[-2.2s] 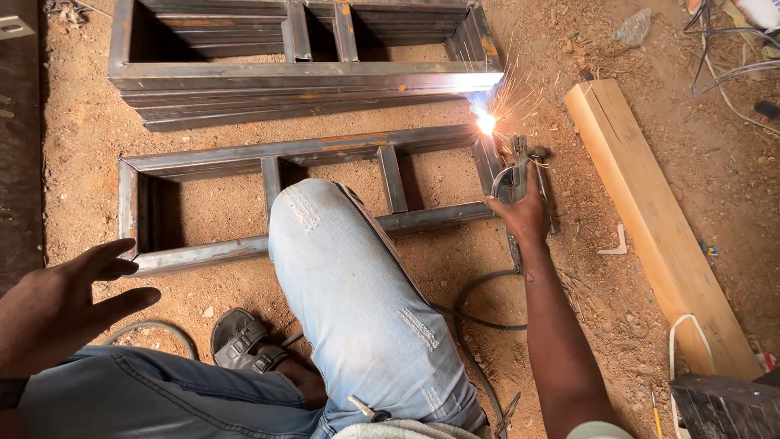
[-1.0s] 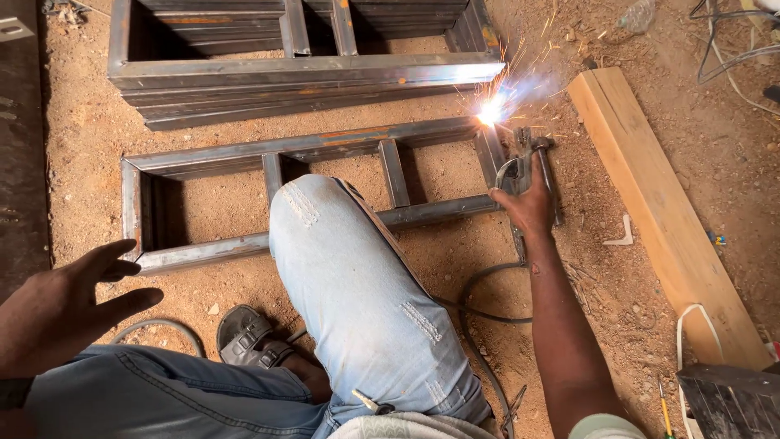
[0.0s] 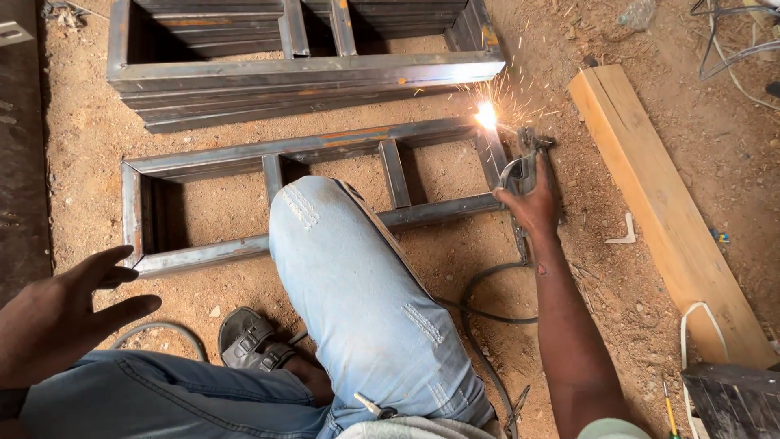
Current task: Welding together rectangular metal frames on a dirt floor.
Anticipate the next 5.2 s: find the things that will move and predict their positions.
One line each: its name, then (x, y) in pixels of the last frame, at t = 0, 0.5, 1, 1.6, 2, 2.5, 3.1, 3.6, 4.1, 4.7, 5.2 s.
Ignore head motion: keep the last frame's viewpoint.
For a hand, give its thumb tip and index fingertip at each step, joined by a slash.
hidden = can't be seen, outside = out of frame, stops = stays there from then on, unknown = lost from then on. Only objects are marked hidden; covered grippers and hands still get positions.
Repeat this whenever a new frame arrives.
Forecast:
welding electrode holder with rod: (524, 166) (524, 168) (529, 165) (524, 168) (527, 167) (526, 159) (523, 169) (522, 171) (522, 173) (563, 238) (548, 246)
left hand: (151, 306)/(117, 255) (151, 306)/(110, 255) (150, 306)/(109, 257) (148, 311)/(109, 259) (150, 311)/(109, 262) (158, 311)/(122, 257) (156, 308)/(118, 253) (154, 309)/(116, 252) (155, 310)/(118, 254) (144, 302)/(103, 245) (144, 295)/(104, 243)
right hand: (493, 196)/(543, 155) (494, 196)/(545, 157) (497, 194)/(547, 156) (495, 196)/(544, 157) (495, 194)/(545, 158) (494, 189)/(541, 151) (494, 197)/(542, 159) (492, 197)/(543, 161) (494, 200)/(541, 163) (531, 267)/(581, 227) (518, 277)/(565, 236)

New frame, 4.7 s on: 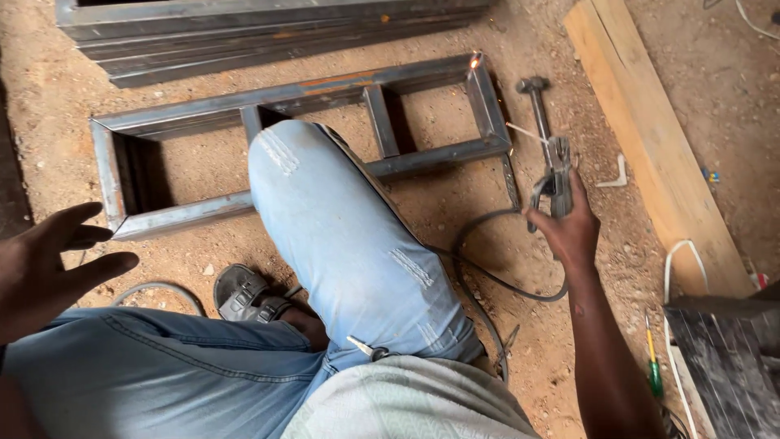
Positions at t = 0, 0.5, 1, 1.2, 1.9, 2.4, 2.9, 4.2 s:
welding electrode holder with rod: (557, 180) (542, 190) stops
right hand: (525, 212)/(575, 168) (512, 224)/(560, 179) stops

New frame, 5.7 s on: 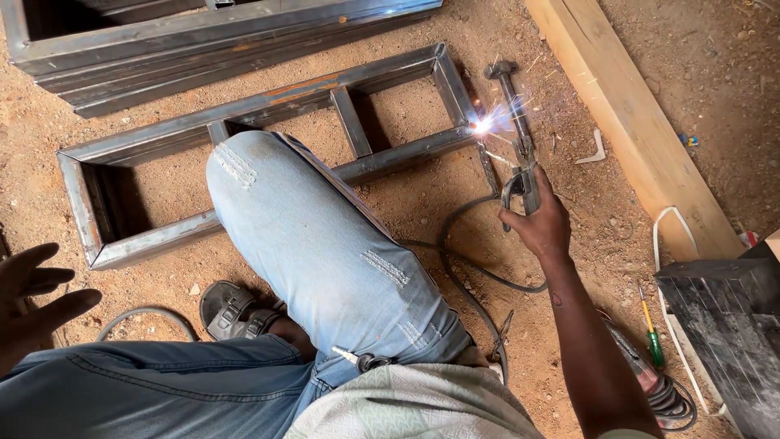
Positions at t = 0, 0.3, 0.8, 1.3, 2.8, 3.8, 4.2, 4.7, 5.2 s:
right hand: (499, 216)/(543, 166) (498, 216)/(543, 166) (499, 215)/(542, 164) (493, 211)/(534, 161) (493, 212)/(536, 162) (488, 209)/(531, 158) (484, 210)/(526, 159) (486, 211)/(527, 161) (487, 207)/(533, 157)

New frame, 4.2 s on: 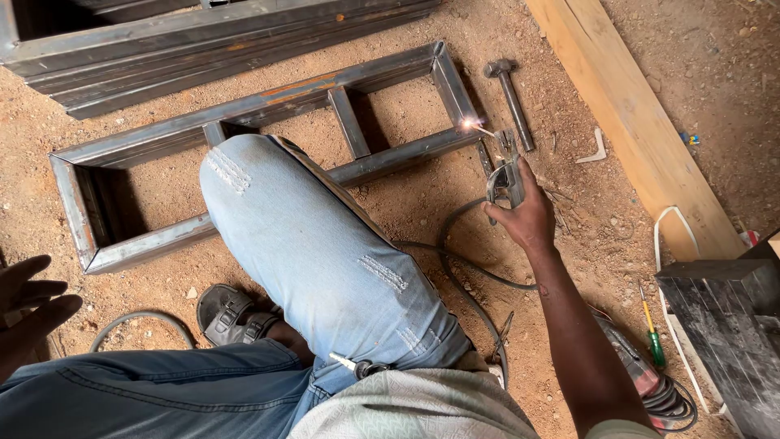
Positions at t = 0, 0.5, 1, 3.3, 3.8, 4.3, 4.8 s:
welding electrode holder with rod: (511, 173) (511, 173) (514, 170) (505, 177) (514, 177) (513, 178) (466, 148)
left hand: (82, 301)/(38, 268) (85, 302)/(41, 268) (84, 304)/(39, 269) (48, 308)/(6, 273) (90, 306)/(48, 267) (83, 310)/(42, 273) (97, 301)/(55, 263)
right hand: (483, 209)/(525, 157) (484, 210)/(527, 159) (486, 206)/(532, 155) (478, 209)/(520, 163) (489, 210)/(533, 160) (486, 212)/(529, 162) (448, 192)/(482, 133)

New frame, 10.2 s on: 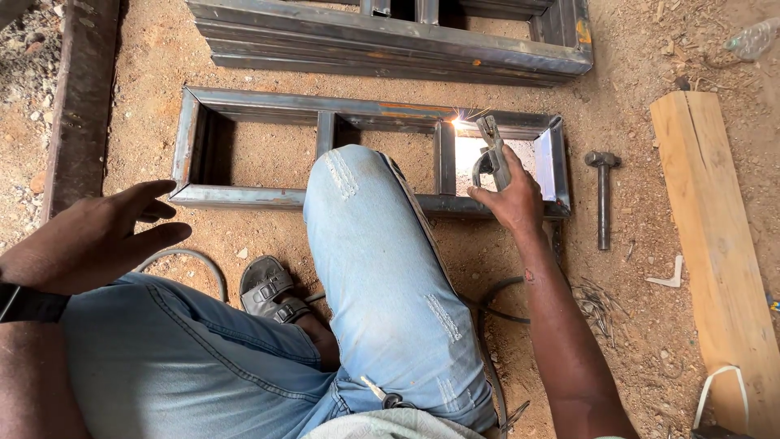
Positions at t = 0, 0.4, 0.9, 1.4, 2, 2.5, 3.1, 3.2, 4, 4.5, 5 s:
welding electrode holder with rod: (494, 155) (499, 152) (495, 156) (498, 152) (484, 152) (483, 153) (484, 155) (490, 153) (489, 248) stops
left hand: (187, 232)/(161, 186) (188, 231)/(162, 185) (188, 231)/(165, 185) (190, 232)/(166, 184) (189, 232)/(165, 187) (187, 231)/(166, 187) (190, 234)/(166, 190) (186, 235)/(163, 188) (173, 242)/(150, 190) stops
right hand: (468, 193)/(509, 146) (470, 189)/(513, 141) (468, 191)/(510, 148) (470, 188)/(513, 142) (460, 191)/(497, 142) (460, 193)/(497, 144) (460, 193)/(496, 144) (462, 194)/(505, 142) (467, 288)/(505, 236) stops

